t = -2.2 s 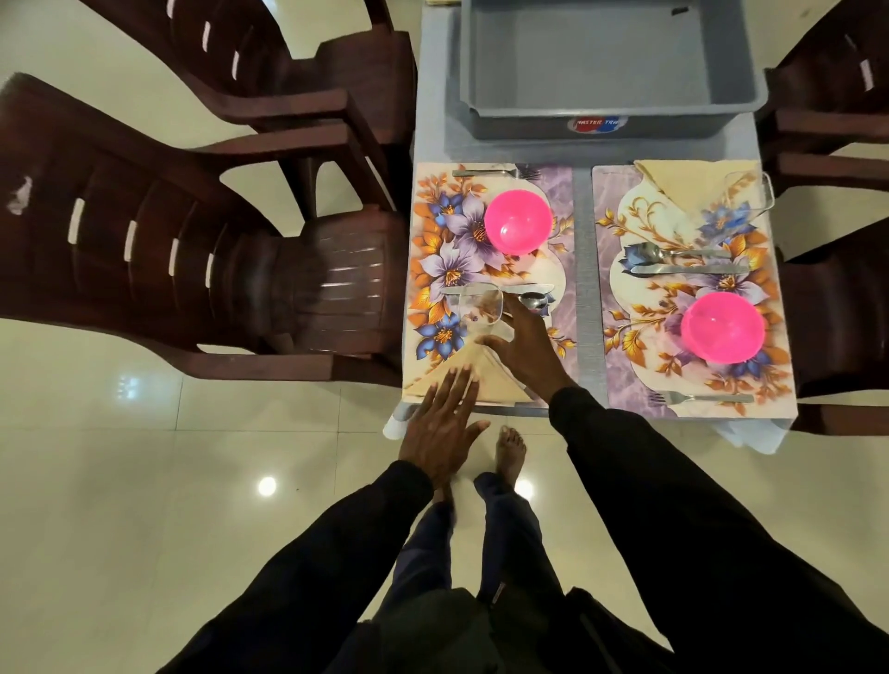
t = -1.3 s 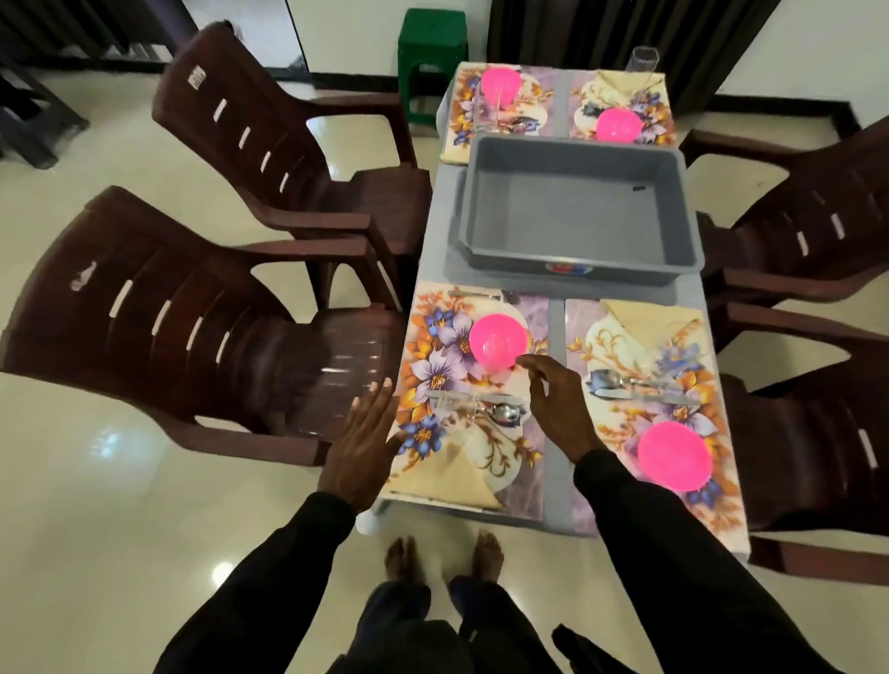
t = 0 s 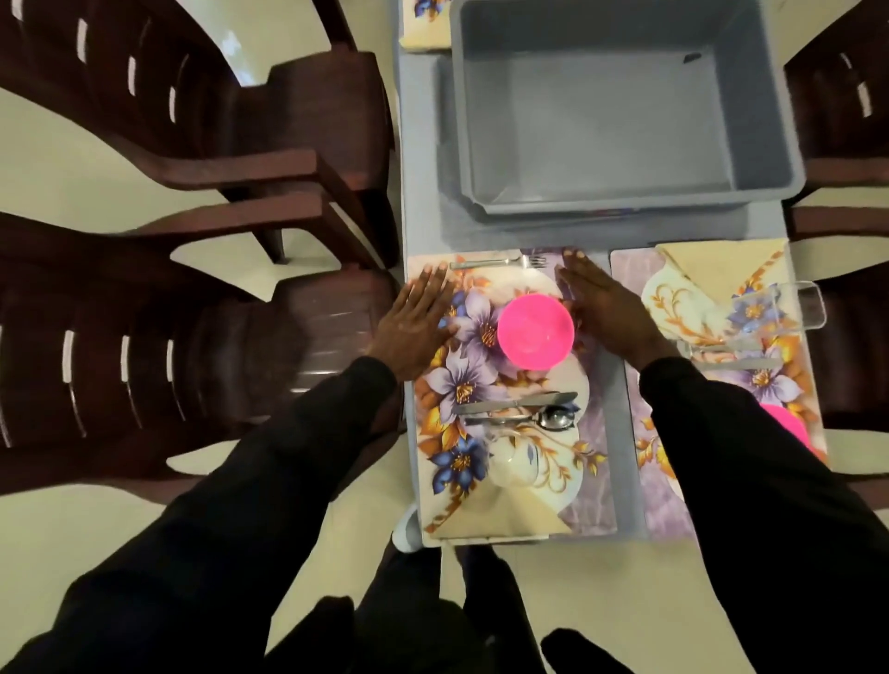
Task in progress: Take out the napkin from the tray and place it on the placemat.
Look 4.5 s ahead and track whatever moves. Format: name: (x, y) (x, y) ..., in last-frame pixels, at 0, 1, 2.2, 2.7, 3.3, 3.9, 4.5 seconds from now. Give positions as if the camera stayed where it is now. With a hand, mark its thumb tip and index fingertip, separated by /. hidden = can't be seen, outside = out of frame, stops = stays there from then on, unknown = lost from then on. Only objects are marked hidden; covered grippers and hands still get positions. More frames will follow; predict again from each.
left hand: (453, 321)/(451, 278) (438, 361)/(422, 305) outside outside outside outside outside
right hand: (577, 315)/(564, 269) (589, 318)/(592, 283) outside outside outside outside outside

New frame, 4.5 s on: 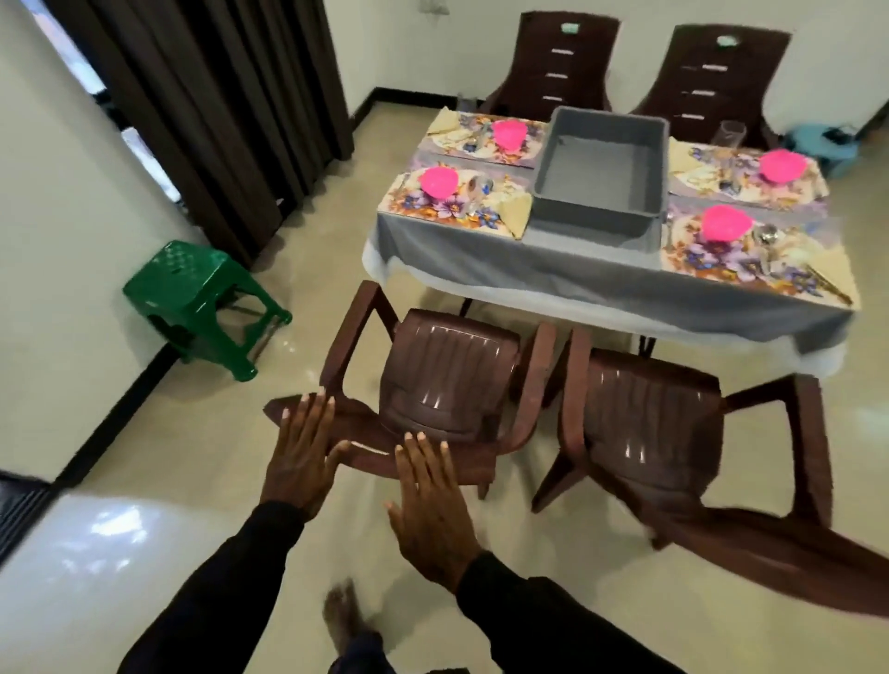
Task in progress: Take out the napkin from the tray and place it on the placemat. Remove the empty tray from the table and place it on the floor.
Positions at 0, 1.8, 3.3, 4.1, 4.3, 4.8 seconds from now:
gray plastic tray: (601, 171) (601, 171) (601, 171) (590, 173) (591, 173) (597, 87)
left hand: (342, 439)/(328, 406) (234, 211)/(253, 191) (471, 55)/(492, 61) (590, 111)/(589, 112) (587, 109)/(597, 107) (567, 29)/(578, 24)
right hand: (389, 502)/(403, 448) (293, 220)/(325, 226) (466, 94)/(484, 100) (581, 197)/(579, 207) (584, 203)/(574, 202) (612, 99)/(608, 101)

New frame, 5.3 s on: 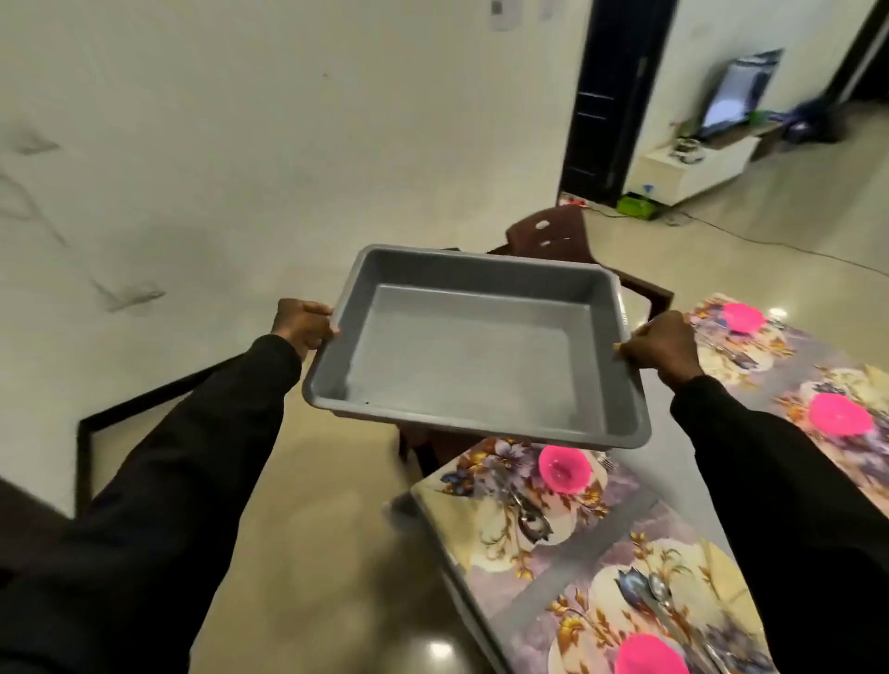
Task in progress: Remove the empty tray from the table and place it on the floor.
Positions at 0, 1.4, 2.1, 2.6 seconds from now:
gray plastic tray: (479, 350) outside outside outside
right hand: (617, 355)/(632, 354) outside outside outside

